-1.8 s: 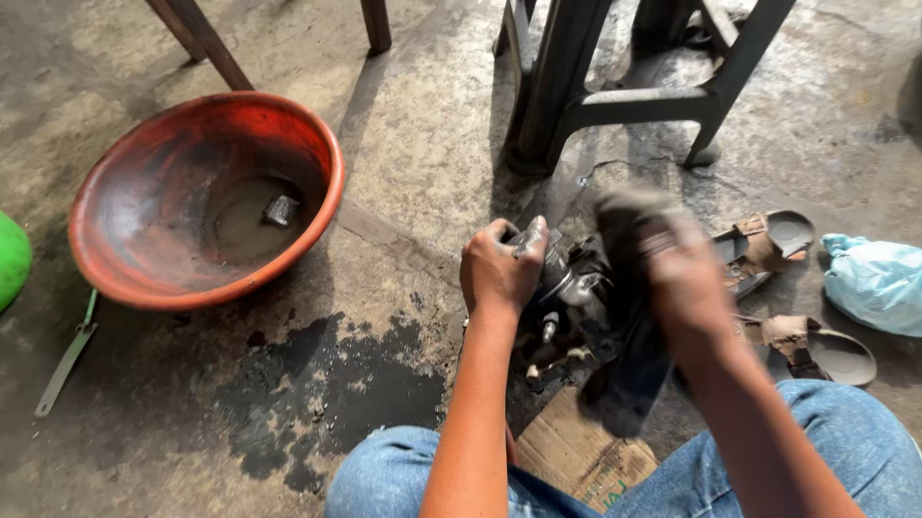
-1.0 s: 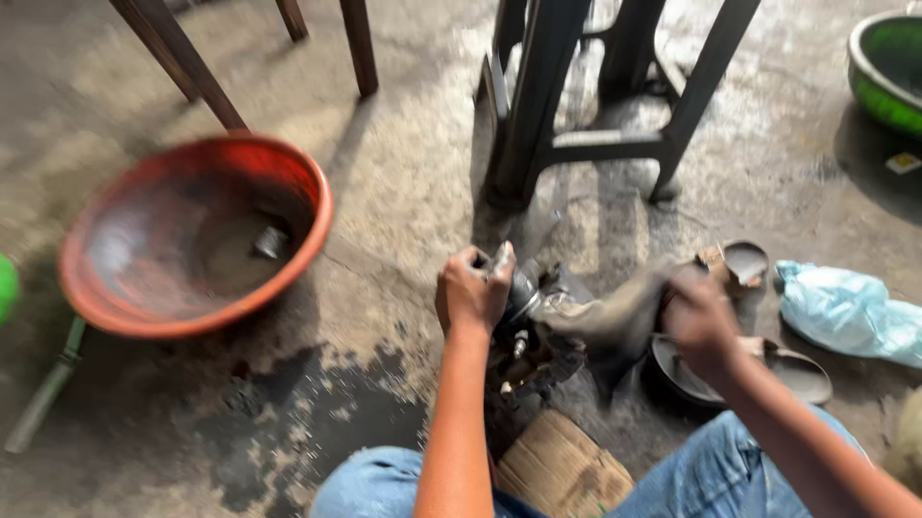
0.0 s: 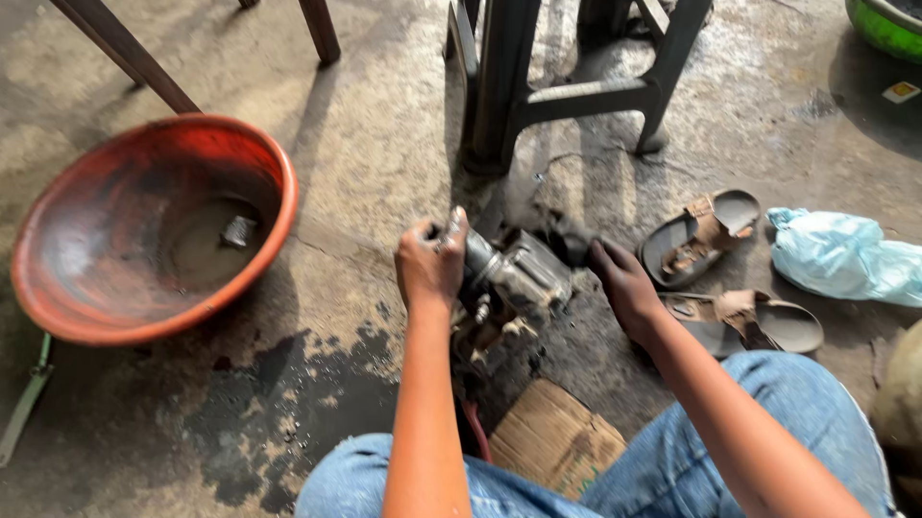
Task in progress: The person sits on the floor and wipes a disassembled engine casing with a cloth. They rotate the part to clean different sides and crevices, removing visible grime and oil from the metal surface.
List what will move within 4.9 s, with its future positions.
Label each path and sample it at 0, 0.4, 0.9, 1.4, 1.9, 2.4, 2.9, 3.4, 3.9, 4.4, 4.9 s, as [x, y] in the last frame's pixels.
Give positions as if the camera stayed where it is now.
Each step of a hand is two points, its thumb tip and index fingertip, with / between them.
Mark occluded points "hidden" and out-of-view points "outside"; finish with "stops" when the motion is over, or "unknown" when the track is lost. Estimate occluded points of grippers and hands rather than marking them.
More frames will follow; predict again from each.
metal engine casing: [510, 285] [509, 285] [505, 292] [508, 296] [516, 299] [517, 289] [496, 289] [505, 292] [510, 298] [523, 306] [535, 301]
dirty grey cloth: [568, 242] [579, 262] [567, 244] [561, 241] [586, 287] [643, 287] [560, 271] [565, 264] [580, 257] [583, 251] [618, 248]
left hand: [460, 213]/[449, 242] [460, 209]/[452, 241] [461, 209]/[453, 243] [465, 212]/[455, 241] [471, 213]/[464, 243] [435, 194]/[461, 230] [315, 234]/[384, 173] [348, 222]/[410, 182] [473, 218]/[477, 219] [479, 225]/[472, 228] [504, 198]/[483, 210]
right hand: [597, 249]/[581, 245] [599, 247]/[578, 245] [594, 257]/[578, 246] [587, 264]/[577, 249] [598, 291]/[586, 278] [648, 289]/[642, 267] [581, 306]/[575, 275] [593, 285]/[583, 268] [607, 281]/[595, 262] [614, 272]/[602, 246] [647, 253]/[630, 221]

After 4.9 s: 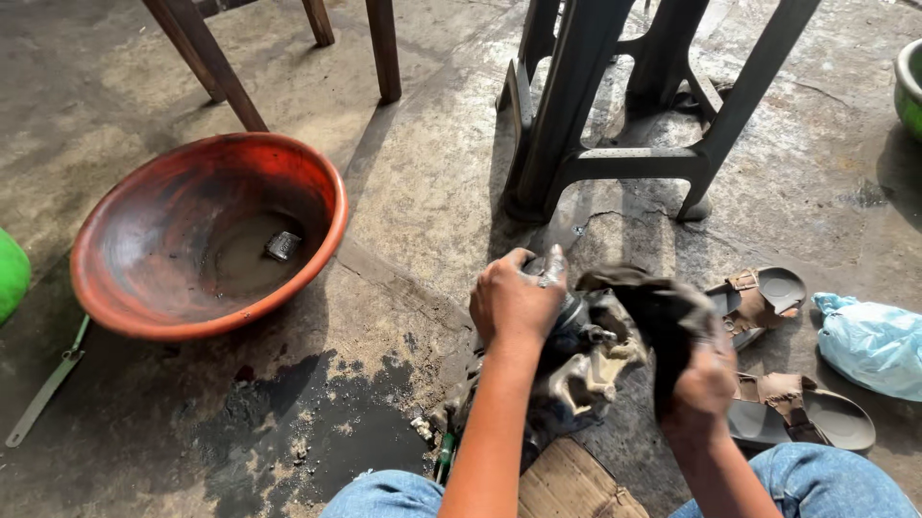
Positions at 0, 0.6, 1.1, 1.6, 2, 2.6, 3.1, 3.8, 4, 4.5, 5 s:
metal engine casing: [579, 360] [562, 353] [550, 340] [538, 329] [530, 317] [523, 320] [526, 320] [550, 328] [548, 334] [554, 335] [524, 335]
dirty grey cloth: [666, 317] [639, 383] [690, 333] [661, 332] [588, 351] [612, 332] [583, 374] [610, 375] [611, 394] [646, 374] [574, 370]
left hand: [558, 255]/[534, 263] [536, 244]/[523, 263] [514, 244]/[505, 255] [492, 242]/[490, 257] [480, 235]/[478, 257] [470, 238]/[471, 258] [470, 239]/[471, 263] [504, 239]/[494, 260] [502, 240]/[494, 264] [510, 243]/[500, 263] [483, 243]/[477, 261]
right hand: [696, 326]/[680, 292] [631, 416]/[635, 390] [695, 354]/[691, 331] [717, 368]/[724, 332] [593, 380]/[590, 359] [623, 364]/[619, 337] [598, 386]/[605, 368] [624, 385]/[625, 370] [638, 379]/[623, 354] [675, 373]/[666, 338] [594, 409]/[586, 374]

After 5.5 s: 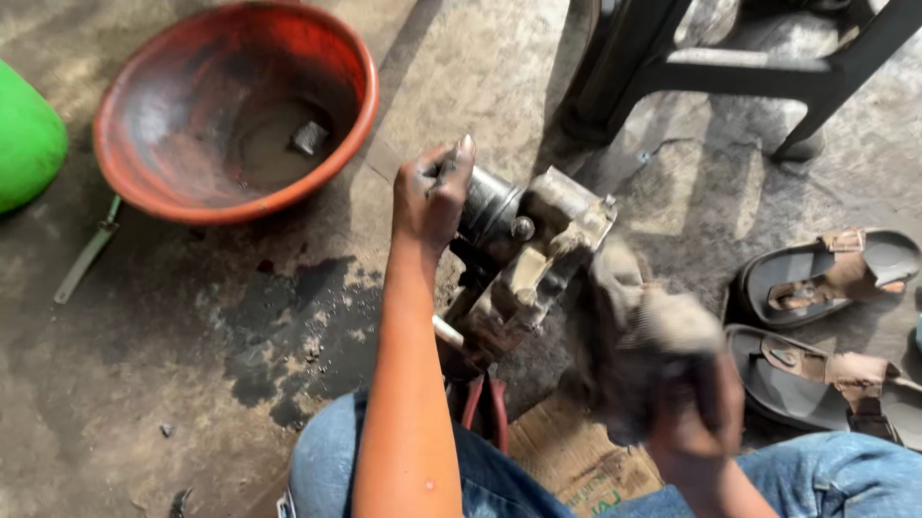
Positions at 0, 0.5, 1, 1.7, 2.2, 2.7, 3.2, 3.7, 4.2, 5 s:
metal engine casing: [521, 259] [527, 268] [554, 254] [561, 249] [541, 254] [534, 238] [559, 253] [577, 258] [567, 249] [565, 254]
dirty grey cloth: [641, 334] [592, 365] [623, 366] [591, 339] [542, 383] [709, 319] [616, 319] [620, 319] [601, 316] [609, 321]
left hand: [466, 145]/[467, 173] [485, 155]/[487, 174] [509, 143]/[500, 167] [511, 153]/[497, 162] [488, 149]/[490, 168] [462, 134]/[471, 161] [504, 139]/[499, 161] [521, 144]/[513, 164] [496, 135]/[494, 158] [500, 137]/[498, 163]
right hand: [652, 362]/[645, 330] [599, 409]/[589, 373] [583, 406]/[579, 382] [579, 402]/[581, 384] [553, 442]/[549, 416] [815, 330]/[762, 283] [632, 321]/[638, 274] [620, 309]/[611, 304] [595, 303]/[591, 302] [598, 318]/[602, 302]

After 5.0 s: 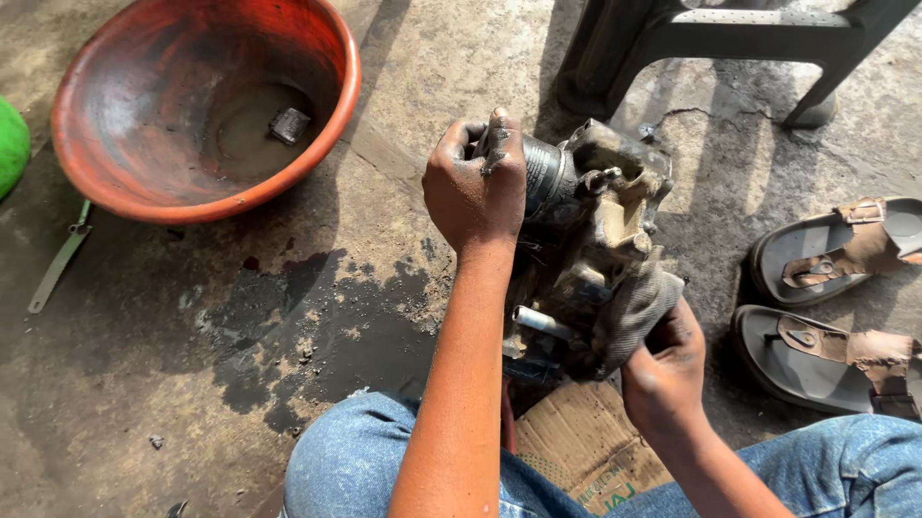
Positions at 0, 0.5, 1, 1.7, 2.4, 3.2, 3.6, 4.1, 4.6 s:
metal engine casing: [583, 242] [596, 243] [605, 241] [613, 240] [616, 243] [627, 237] [626, 240] [631, 242] [656, 250]
dirty grey cloth: [634, 314] [653, 308] [660, 314] [668, 306] [679, 321] [679, 290] [673, 300] [676, 311] [740, 290]
left hand: [505, 112]/[504, 142] [518, 113]/[511, 142] [525, 113]/[515, 138] [539, 115]/[525, 144] [544, 116]/[525, 145] [559, 117]/[533, 143] [559, 130]/[536, 152] [571, 123]/[547, 149] [609, 136]/[580, 154]
right hand: [622, 311]/[625, 293] [662, 307]/[641, 269] [674, 279]/[633, 262] [654, 313]/[649, 284] [687, 317]/[666, 286] [674, 280]/[671, 245] [653, 289]/[652, 257] [665, 304]/[655, 268] [737, 278]/[708, 254]

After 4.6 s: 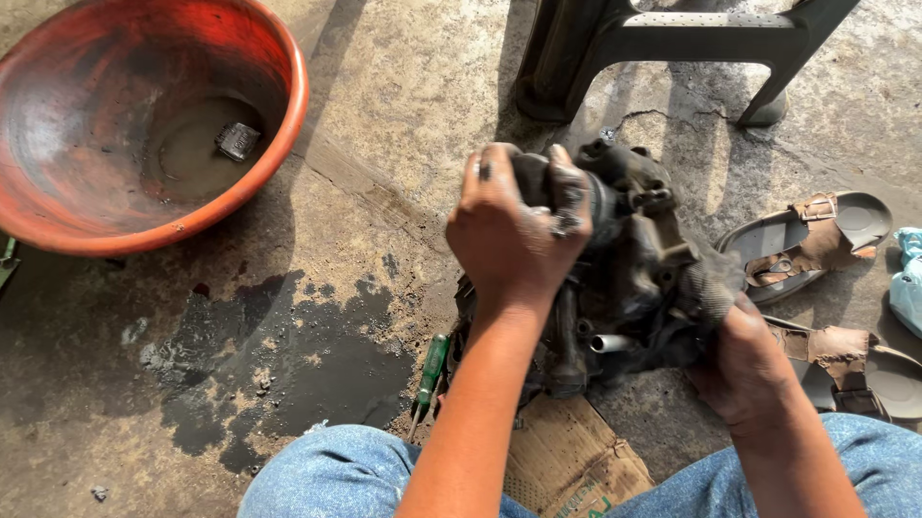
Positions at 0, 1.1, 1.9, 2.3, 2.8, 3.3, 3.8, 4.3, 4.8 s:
metal engine casing: [611, 266] [627, 276] [619, 277] [630, 272] [637, 283] [630, 292] [666, 308] [655, 306] [645, 296]
dirty grey cloth: [699, 299] [699, 313] [718, 332] [716, 333] [715, 325] [718, 309] [776, 274] [767, 270] [765, 277]
left hand: [556, 152]/[529, 170] [605, 165]/[563, 169] [572, 157]/[544, 163] [565, 173]/[559, 166] [609, 170]/[559, 181] [621, 195]/[574, 191] [649, 203]/[604, 205] [641, 193]/[597, 188] [626, 188]/[594, 188]
right hand: [695, 288]/[666, 263] [693, 306]/[669, 273] [750, 345]/[713, 316] [688, 335]/[680, 271] [725, 306]/[680, 285] [725, 303]/[702, 287] [757, 318]/[724, 278] [760, 314]/[741, 288] [757, 317]/[733, 289]

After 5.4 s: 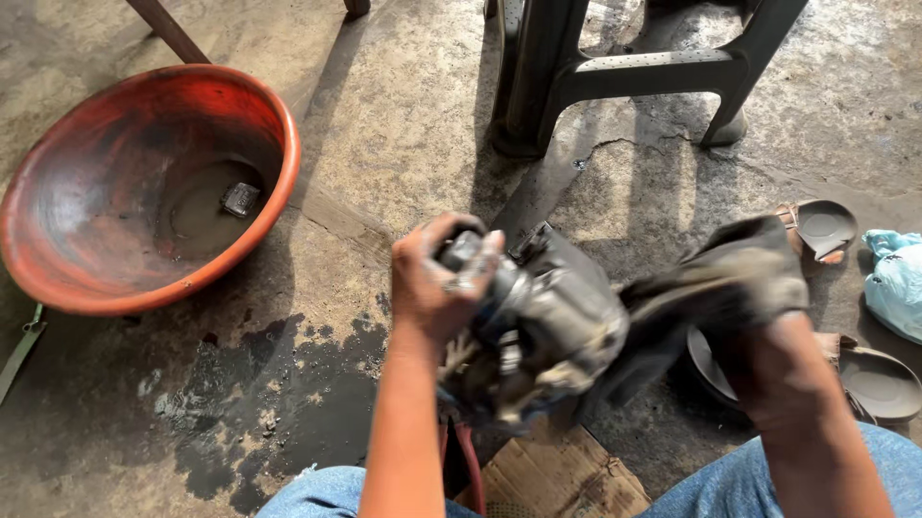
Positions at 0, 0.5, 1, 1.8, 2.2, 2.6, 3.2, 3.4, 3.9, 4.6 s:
metal engine casing: [530, 319] [515, 316] [514, 323] [514, 322] [517, 318] [515, 309] [520, 312] [516, 307] [512, 307] [500, 303]
dirty grey cloth: [706, 295] [686, 290] [623, 351] [620, 307] [685, 301] [666, 366] [668, 388] [654, 391] [639, 363] [628, 373]
left hand: [498, 239]/[481, 236] [478, 239]/[468, 235] [483, 240]/[475, 234] [479, 240]/[471, 234] [470, 231]/[466, 228] [470, 230]/[468, 223] [465, 227]/[463, 222] [464, 225]/[462, 220] [459, 223]/[456, 215] [447, 222]/[445, 213]
right hand: [775, 306]/[738, 276] [696, 327]/[692, 251] [650, 390]/[600, 346] [634, 326]/[598, 302] [754, 281]/[699, 263] [694, 370]/[669, 327] [610, 372]/[609, 358] [601, 390]/[600, 365] [612, 371]/[615, 351] [599, 397]/[598, 403]

